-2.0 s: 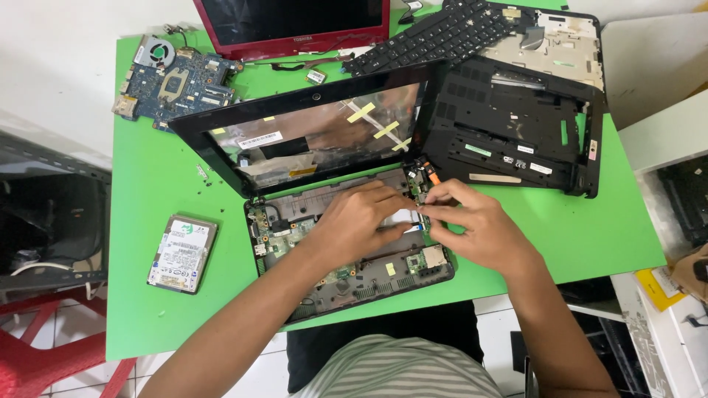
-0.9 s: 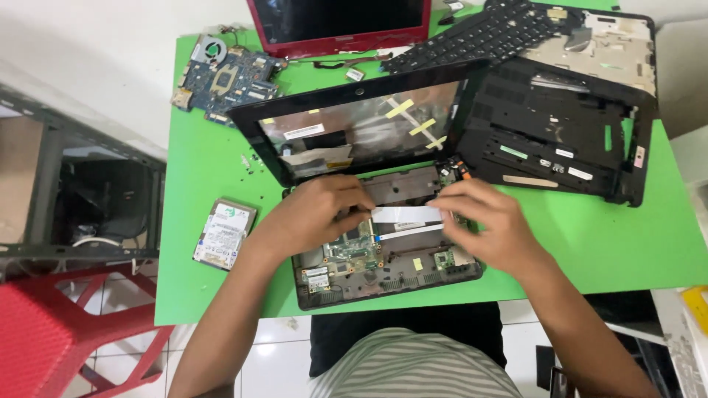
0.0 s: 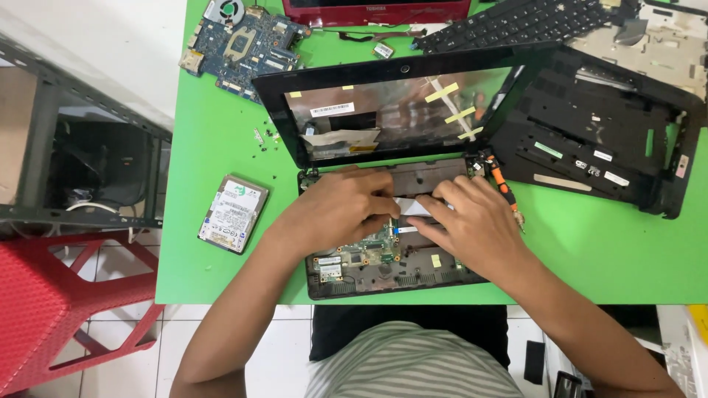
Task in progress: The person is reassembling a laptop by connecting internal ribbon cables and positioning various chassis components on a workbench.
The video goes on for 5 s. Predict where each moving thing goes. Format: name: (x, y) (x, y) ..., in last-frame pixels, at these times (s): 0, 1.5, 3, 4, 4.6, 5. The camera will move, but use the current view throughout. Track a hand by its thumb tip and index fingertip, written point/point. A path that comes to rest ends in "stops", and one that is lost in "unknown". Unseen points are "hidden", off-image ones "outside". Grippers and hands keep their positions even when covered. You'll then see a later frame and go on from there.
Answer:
left hand: (387, 217)/(389, 220) (395, 204)/(384, 206) stops
right hand: (415, 219)/(422, 203) (414, 217)/(406, 203) (415, 219)/(412, 223) stops

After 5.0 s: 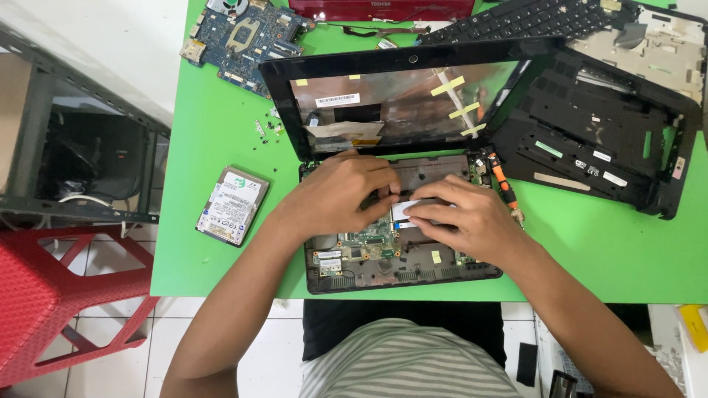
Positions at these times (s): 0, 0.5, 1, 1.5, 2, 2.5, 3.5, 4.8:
wide white ribbon cable: (406, 210) (406, 211) (404, 212) (404, 214) (404, 214) (406, 213) (427, 208) (462, 199)
left hand: (394, 202)/(387, 201) (394, 202)/(389, 200) (394, 202)/(387, 201) (394, 203)/(387, 200) (390, 203)/(386, 201) (389, 214)/(389, 198) (399, 196)/(398, 185) (461, 212)/(467, 190)
right hand: (413, 216)/(408, 218) (414, 216)/(407, 217) (409, 218)/(405, 213) (402, 219)/(396, 210) (400, 217)/(394, 209) (401, 217)/(393, 207) (433, 203)/(434, 193) (496, 182)/(493, 180)

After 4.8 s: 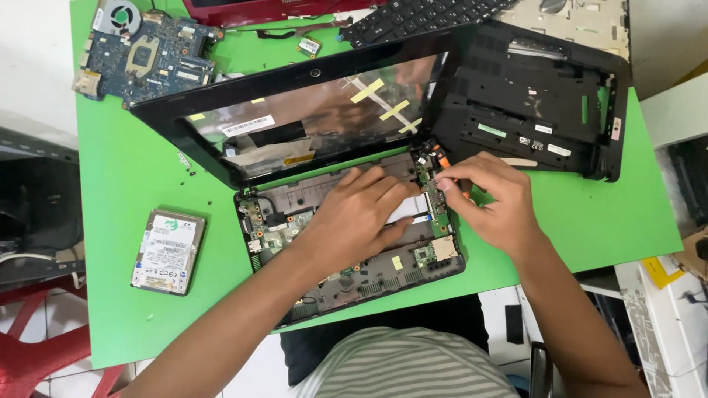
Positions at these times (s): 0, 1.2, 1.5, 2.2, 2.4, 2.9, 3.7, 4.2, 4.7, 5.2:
left hand: (412, 218)/(414, 194) (410, 218)/(410, 200) (410, 220)/(414, 198) (412, 220)/(417, 209) (412, 220)/(416, 210) (412, 220)/(419, 209) (419, 222)/(422, 196) (417, 219)/(425, 195) stops
right hand: (442, 179)/(440, 179) (436, 186)/(425, 182) (434, 186)/(426, 181) (433, 186)/(427, 183) (432, 187)/(425, 183) (432, 188)/(426, 183) (455, 175)/(448, 185) (449, 181)/(442, 186) (443, 191)/(448, 209) (429, 204)/(444, 217)

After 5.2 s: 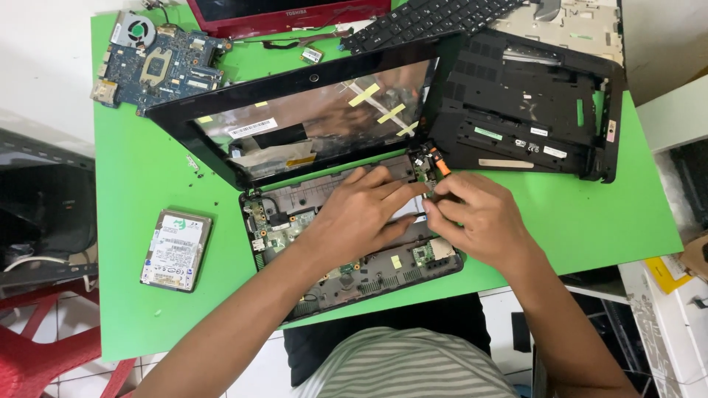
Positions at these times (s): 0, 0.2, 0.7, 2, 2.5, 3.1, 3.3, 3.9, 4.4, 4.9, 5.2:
wide white ribbon cable: (406, 209) (406, 209) (384, 216) (402, 210) (385, 212) stops
orange and black screwdriver: (442, 167) (442, 167) (442, 167) (442, 167) (442, 167) (446, 177) (447, 178) (504, 148) (538, 144) (542, 141) (501, 150)
left hand: (413, 217)/(424, 190) (415, 217)/(422, 190) (355, 203)/(351, 202) (401, 230)/(410, 203) (313, 170)/(316, 163) (150, 139)/(174, 105) (76, 153)/(101, 134) outside/(65, 52) (123, 168)/(128, 76) (94, 140)/(120, 96) (239, 148)/(230, 135)
right hand: (426, 202)/(441, 216) (429, 199)/(443, 216) (432, 195)/(446, 216) (433, 194)/(441, 209) (435, 195)/(440, 202) (444, 181)/(435, 169) (452, 187)/(442, 162) (512, 144)/(520, 136) (549, 140)/(562, 127) (535, 141)/(550, 112) (489, 148)/(488, 126)

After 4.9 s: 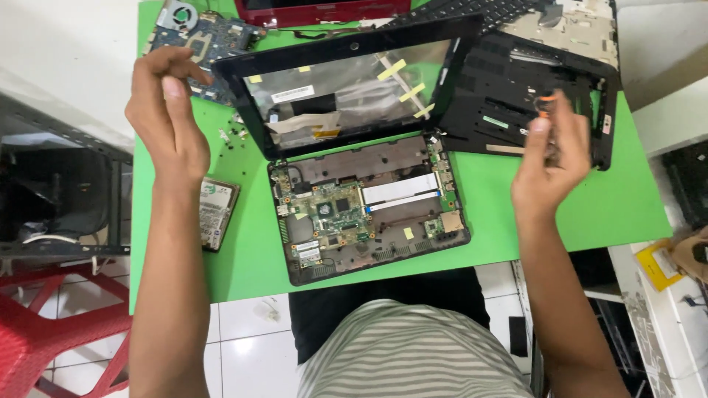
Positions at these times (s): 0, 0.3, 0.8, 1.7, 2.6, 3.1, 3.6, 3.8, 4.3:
maroon ASUS netbook: (360, 164) (358, 163) (341, 141) (354, 135) (349, 140) (346, 137) (348, 145) (354, 128) (346, 145)
orange and black screwdriver: (547, 124) (510, 134) (501, 137) (481, 152) (460, 163) (458, 163) (480, 151) (492, 150) (475, 156)
left hand: (175, 82)/(191, 54) (277, 116)/(271, 104) (212, 77)/(202, 63) (242, 87)/(238, 83) (247, 91)/(247, 88) (242, 93)/(242, 91) (238, 92)/(236, 80) (233, 92)/(233, 90) (239, 96)/(240, 87)
right hand: (542, 120)/(555, 95) (500, 129)/(499, 108) (494, 132)/(488, 122) (463, 165)/(474, 168) (449, 171)/(451, 162) (448, 171)/(450, 161) (465, 159)/(462, 147) (474, 154)/(474, 141) (459, 164)/(456, 147)

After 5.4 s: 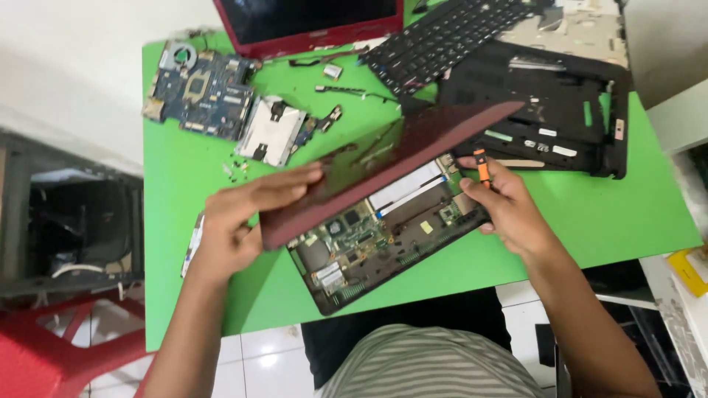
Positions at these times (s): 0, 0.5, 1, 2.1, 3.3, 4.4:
maroon ASUS netbook: (382, 199) (388, 232) (367, 226) (499, 10) (515, 8) outside
orange and black screwdriver: (483, 171) (487, 161) (478, 146) (607, 32) (622, 49) (691, 36)
silver metal drive caddy: (271, 132) (271, 132) (271, 132) (263, 115) (264, 108) (270, 118)
black laptop bottom cover: (537, 111) (537, 111) (537, 111) (537, 111) (537, 111) (498, 160)
left hand: (270, 232)/(309, 199) (358, 353)/(363, 281) (335, 289)/(369, 277) (317, 145)/(305, 114) (301, 137)/(300, 124) (448, 211)/(458, 139)
right hand: (465, 183)/(460, 162) (468, 184)/(455, 177) (474, 150)/(457, 176) (570, 45)/(574, 58) (602, 43)/(603, 62) (672, 32)/(667, 55)

